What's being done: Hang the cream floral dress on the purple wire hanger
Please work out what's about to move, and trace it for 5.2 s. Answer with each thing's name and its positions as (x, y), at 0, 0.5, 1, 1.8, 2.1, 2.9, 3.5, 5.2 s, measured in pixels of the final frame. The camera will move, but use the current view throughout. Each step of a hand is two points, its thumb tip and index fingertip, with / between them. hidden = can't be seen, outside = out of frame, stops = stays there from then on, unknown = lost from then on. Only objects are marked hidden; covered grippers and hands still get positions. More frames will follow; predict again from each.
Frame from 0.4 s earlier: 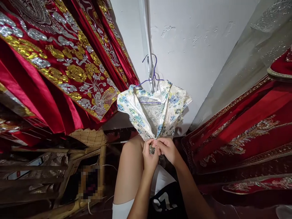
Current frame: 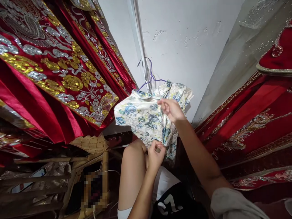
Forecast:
cream floral dress: (154, 118) (159, 119) (150, 113) (154, 139) (152, 139) (155, 122) (149, 124) hidden
purple wire hanger: (152, 82) (152, 82) (152, 82) (152, 82) (152, 82) (152, 82) (152, 90) hidden
left hand: (162, 146)/(162, 148) (146, 103)/(146, 94) (107, 91)/(115, 96) (159, 120)/(161, 123) (145, 118)/(153, 120) (127, 112)/(124, 116) (127, 95)/(130, 94) unknown
right hand: (159, 99)/(163, 107) (155, 94)/(152, 100) (156, 112)/(159, 118) (157, 113)/(153, 125) (150, 128)/(145, 123) (171, 104)/(170, 106) (168, 115)/(159, 114) unknown

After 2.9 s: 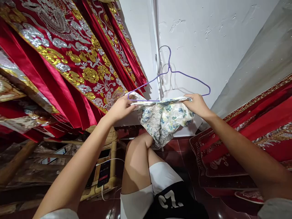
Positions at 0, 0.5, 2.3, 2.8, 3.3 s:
cream floral dress: (163, 119) (157, 120) hidden hidden (155, 122)
purple wire hanger: (169, 80) (163, 86) hidden hidden (159, 83)
left hand: (137, 107)/(134, 110) (137, 89)/(140, 89) unknown
right hand: (182, 101)/(180, 104) (177, 113)/(168, 110) unknown

